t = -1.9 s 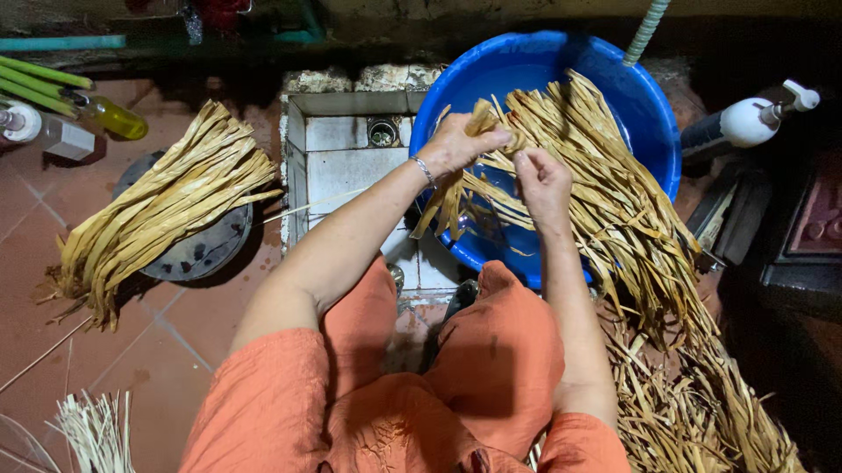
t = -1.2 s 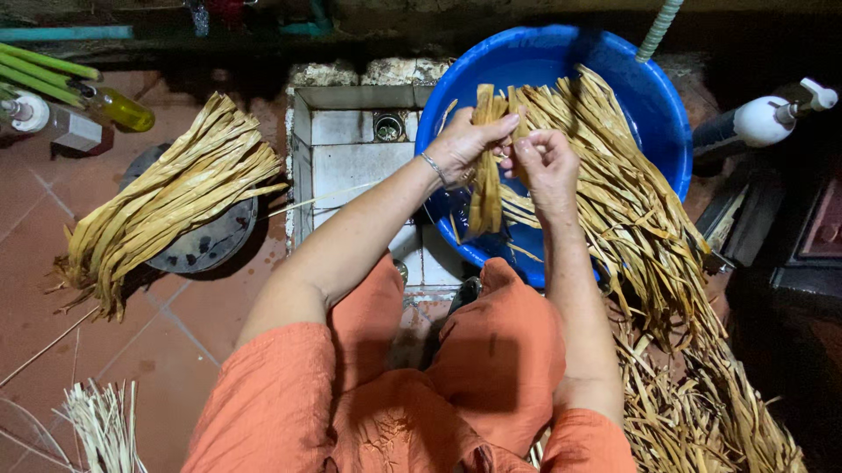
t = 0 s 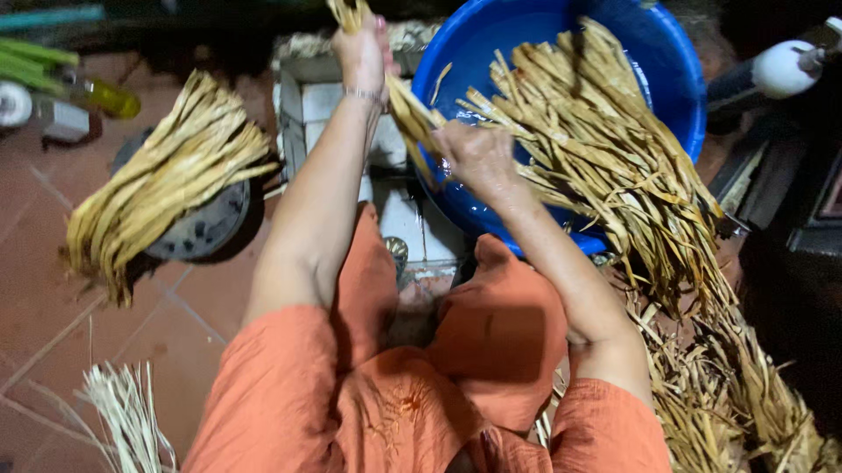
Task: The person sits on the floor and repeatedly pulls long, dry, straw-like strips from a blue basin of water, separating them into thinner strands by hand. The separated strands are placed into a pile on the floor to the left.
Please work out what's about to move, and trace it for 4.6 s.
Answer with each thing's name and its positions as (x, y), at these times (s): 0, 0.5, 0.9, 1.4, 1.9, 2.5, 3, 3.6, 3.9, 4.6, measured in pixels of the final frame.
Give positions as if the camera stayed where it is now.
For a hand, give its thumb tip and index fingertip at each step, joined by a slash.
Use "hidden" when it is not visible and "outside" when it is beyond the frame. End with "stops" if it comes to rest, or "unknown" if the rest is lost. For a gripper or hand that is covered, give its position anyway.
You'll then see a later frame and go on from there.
bundle of tan straw-like strips: (399, 100) (394, 103) (384, 109) (471, 119) (463, 104) (461, 103) (474, 109) (482, 104) (485, 113) (438, 135)
single tan straw-like strip: hidden hidden (468, 76) (505, 125) (511, 110) (508, 105) (512, 112) (504, 116) (512, 116) (536, 53)
left hand: (373, 15)/(379, 26) (354, 8)/(362, 13) outside/(375, 7) (461, 131)/(498, 107) (479, 102)/(477, 97) (478, 106)/(470, 105) (487, 112)/(489, 105) (500, 111)/(501, 101) (494, 119)/(505, 108) (480, 87)/(475, 112)
right hand: (434, 133)/(449, 144) (443, 145)/(453, 156) (497, 122)/(490, 149) (496, 143)/(490, 124) (527, 123)/(524, 126) (524, 111)/(524, 107) (526, 122)/(526, 128) (503, 124)/(506, 95) (514, 117)/(511, 109) (570, 65)/(576, 46)

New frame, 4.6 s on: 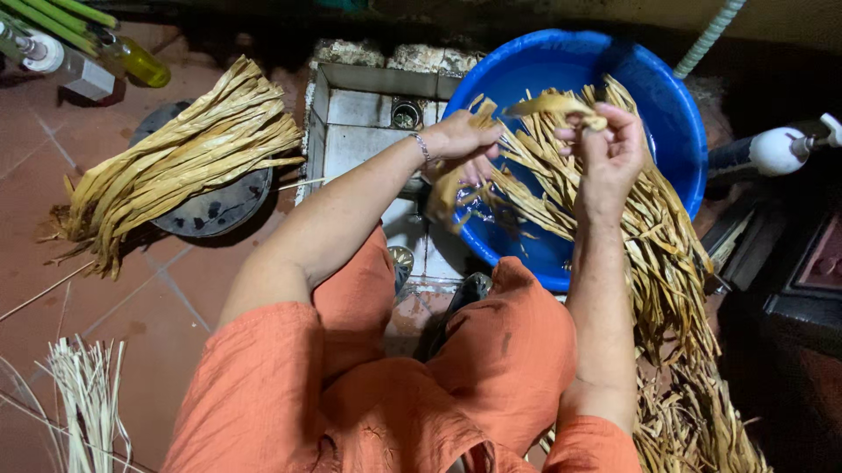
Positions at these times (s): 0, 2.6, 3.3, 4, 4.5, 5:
bundle of tan straw-like strips: (454, 164) (204, 84) (487, 173) (427, 166) (397, 147) (362, 140)
left hand: (501, 128)/(492, 149) (3, 9)/(38, 30) (512, 166)/(510, 179) (421, 109)/(421, 113) (362, 73)/(366, 75) (299, 56)/(309, 58)
right hand: (588, 124)/(596, 108) (501, 244)/(504, 240) (513, 169)/(514, 160) (443, 178)/(459, 187) (452, 203)/(470, 213) (488, 242)/(507, 251)

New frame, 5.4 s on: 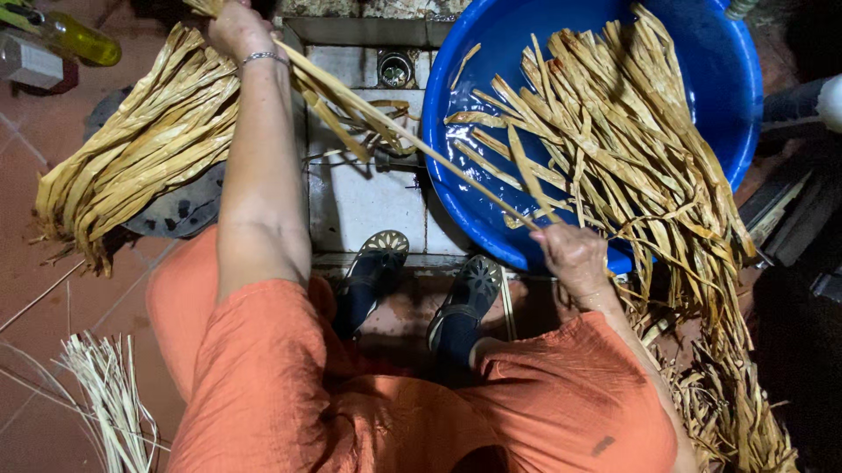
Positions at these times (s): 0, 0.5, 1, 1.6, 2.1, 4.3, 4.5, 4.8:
bundle of tan straw-like strips: (329, 100) (310, 94) (385, 140) (432, 141) (447, 122) (487, 57) (532, 123) (523, 169)
left hand: outside outside (380, 86)/(390, 94) (471, 122)/(468, 122) (459, 81)/(466, 78) unknown
right hand: (529, 236)/(554, 246) (554, 246)/(574, 253) (485, 161)/(474, 123) (499, 119)/(496, 112) (464, 124)/(472, 121) (577, 139)/(587, 108) (615, 181)/(618, 154) (546, 218)/(546, 186)

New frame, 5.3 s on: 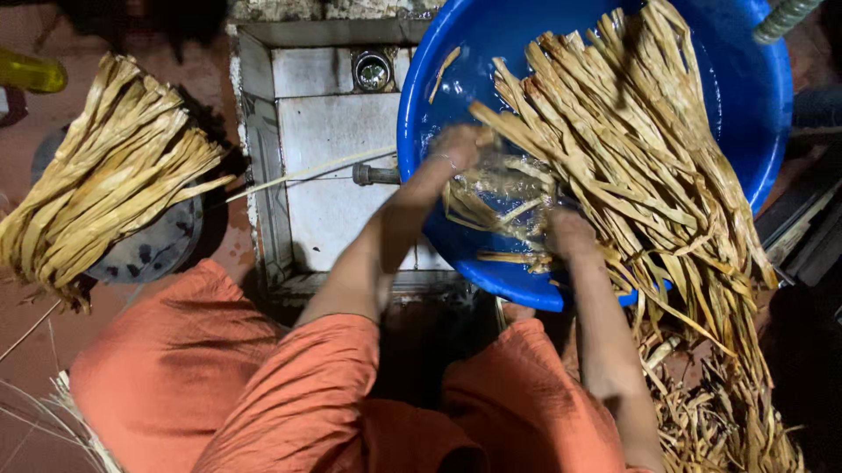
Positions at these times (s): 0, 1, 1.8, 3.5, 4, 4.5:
bundle of tan straw-like strips: (507, 191) (407, 44) (403, 27) outside outside (48, 178)
thin tan straw-like strip: hidden hidden hidden (529, 178) (529, 178) (510, 180)
left hand: (486, 126)/(480, 128) outside unknown
right hand: (546, 225)/(551, 215) (480, 64)/(479, 37) (548, 90)/(546, 63) (581, 150)/(587, 129) (618, 222)/(625, 200) (536, 184)/(523, 172)

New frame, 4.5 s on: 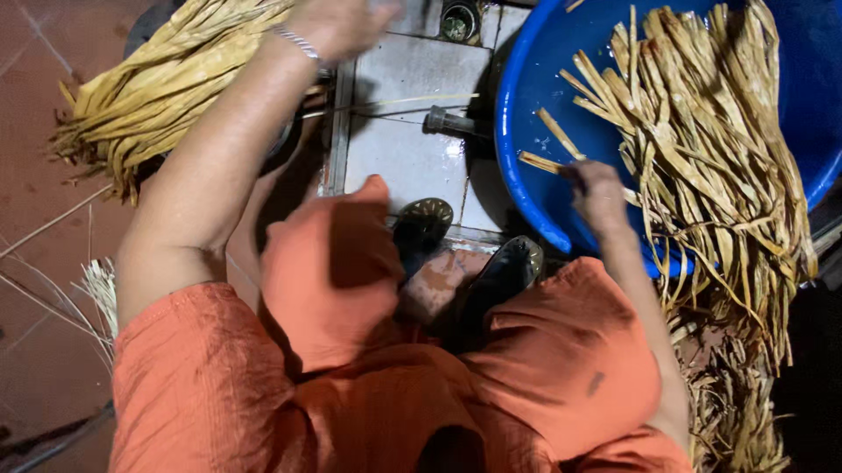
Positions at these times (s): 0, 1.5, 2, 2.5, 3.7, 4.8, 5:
thin tan straw-like strip: (566, 168) (644, 88) (651, 96) (641, 94) (651, 94) (652, 109) (649, 118)
right hand: (573, 181)/(563, 167) (630, 120)/(621, 109) (635, 116)/(622, 104) (649, 102)/(638, 111) (644, 91)/(642, 88) (634, 104)/(633, 96) (629, 108)/(627, 99)

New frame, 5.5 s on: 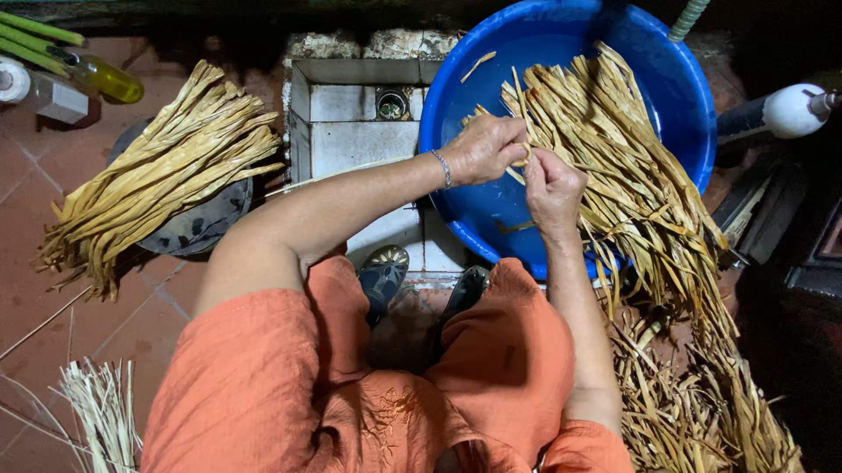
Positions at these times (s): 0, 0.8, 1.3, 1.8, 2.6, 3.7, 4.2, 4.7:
thin tan straw-like strip: (528, 154) (522, 159) (514, 158) (524, 165) (528, 170) (521, 166) (510, 146) (496, 154)
left hand: (524, 150)/(516, 145) (471, 153)/(513, 115) (491, 138)/(513, 131) (505, 160)/(498, 164) (522, 170)/(507, 170) (516, 162)/(513, 149) (453, 106)/(444, 101) (423, 106)/(411, 104)
right hand: (530, 156)/(527, 150) (545, 181)/(540, 175) (526, 180)/(523, 163) (539, 167)/(537, 160) (535, 172)/(534, 170) (529, 176)/(529, 167) (565, 178)/(559, 182) (565, 191)/(560, 201)

